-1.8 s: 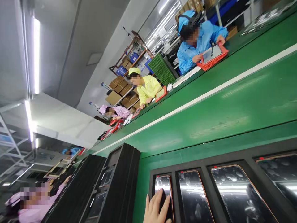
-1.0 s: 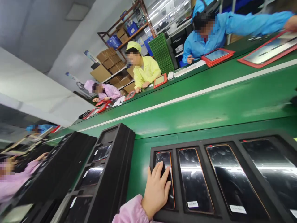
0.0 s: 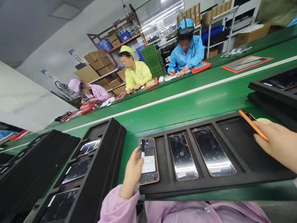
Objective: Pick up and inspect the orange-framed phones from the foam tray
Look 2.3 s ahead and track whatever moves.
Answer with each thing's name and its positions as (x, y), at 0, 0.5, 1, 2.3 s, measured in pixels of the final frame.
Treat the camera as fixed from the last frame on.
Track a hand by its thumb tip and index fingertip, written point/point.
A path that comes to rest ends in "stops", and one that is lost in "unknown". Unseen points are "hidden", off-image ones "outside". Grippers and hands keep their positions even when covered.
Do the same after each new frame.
orange-framed phone: (148, 161) (155, 151) stops
orange-framed phone: (182, 155) (180, 157) (176, 158) (184, 154)
orange-framed phone: (254, 126) (249, 140) stops
left hand: (140, 159)/(141, 148) (193, 152)/(192, 151) (170, 148)/(168, 145) (151, 158)/(149, 148)
right hand: (253, 134)/(251, 130) (208, 142)/(207, 131) (233, 135)/(225, 130) (236, 151)/(234, 146)

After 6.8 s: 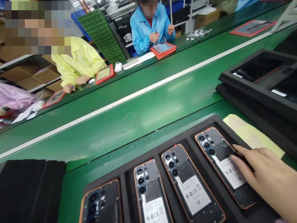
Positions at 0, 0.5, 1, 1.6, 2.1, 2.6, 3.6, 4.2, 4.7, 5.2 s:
orange-framed phone: hidden hidden (156, 209) outside outside outside outside outside outside outside
orange-framed phone: (151, 195) hidden hidden hidden hidden (144, 206) outside (157, 220) outside (154, 214)
orange-framed phone: (191, 186) (191, 186) (191, 186) (198, 197) outside outside outside outside outside outside
orange-framed phone: (226, 166) (226, 166) (232, 172) (192, 189) outside outside outside outside outside outside
right hand: (237, 158)/(233, 149) (238, 154)/(234, 149) (235, 158)/(243, 166) (187, 172)/(192, 169) outside/(162, 180) outside/(146, 209) outside outside/(140, 194) outside/(138, 208) outside

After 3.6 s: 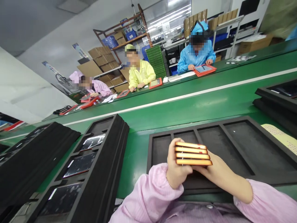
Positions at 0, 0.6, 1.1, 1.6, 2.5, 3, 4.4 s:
orange-framed phone: (192, 151) (187, 149) (183, 148) (184, 144) (194, 140) (190, 149) (186, 142)
orange-framed phone: (191, 146) (192, 151) (188, 151) (189, 145) (199, 141) (194, 150) (193, 139)
orange-framed phone: (193, 156) (186, 154) (184, 155) (185, 149) (192, 143) (189, 152) (184, 147)
orange-framed phone: (194, 162) (183, 155) (182, 157) (183, 151) (188, 144) (187, 155) (182, 153)
left hand: (190, 169)/(180, 139) (177, 126)/(179, 125) (180, 124)/(184, 126) (183, 125)/(185, 127) (175, 128)/(175, 122) (190, 130)/(190, 128) (181, 124)/(184, 122)
right hand: (196, 162)/(191, 152) (187, 159)/(186, 139) (193, 151)/(185, 142) (195, 168)/(179, 173) (190, 173)/(191, 175) (207, 158)/(194, 152) (193, 172)/(187, 172)

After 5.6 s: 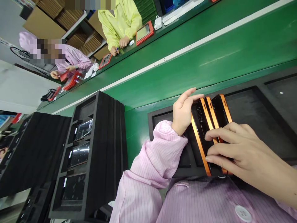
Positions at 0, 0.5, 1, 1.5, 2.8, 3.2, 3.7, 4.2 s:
orange-framed phone: (217, 129) (222, 125) (226, 125) (226, 138) stops
orange-framed phone: (226, 123) (232, 122) (237, 122) (237, 135) stops
orange-framed phone: (211, 131) (214, 133) (214, 133) (212, 140) stops
orange-framed phone: (200, 139) (198, 141) (198, 139) (199, 99) (191, 104) (191, 104) (191, 103) (179, 100)
left hand: (191, 97)/(196, 90) (189, 97)/(193, 90) (186, 98)/(188, 92) unknown
right hand: (209, 150)/(209, 158) (219, 148)/(218, 157) (235, 153)/(227, 150) (213, 151)/(187, 85) (204, 126)/(193, 100) (202, 126)/(192, 98) (203, 123)/(190, 98) (197, 128)/(187, 102)

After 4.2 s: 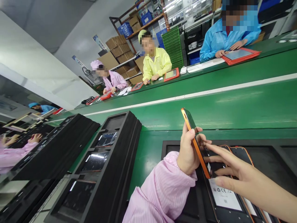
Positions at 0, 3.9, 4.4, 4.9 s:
left hand: (196, 127)/(195, 124) (200, 128)/(205, 134) (194, 130)/(193, 129) (190, 130)/(188, 123)

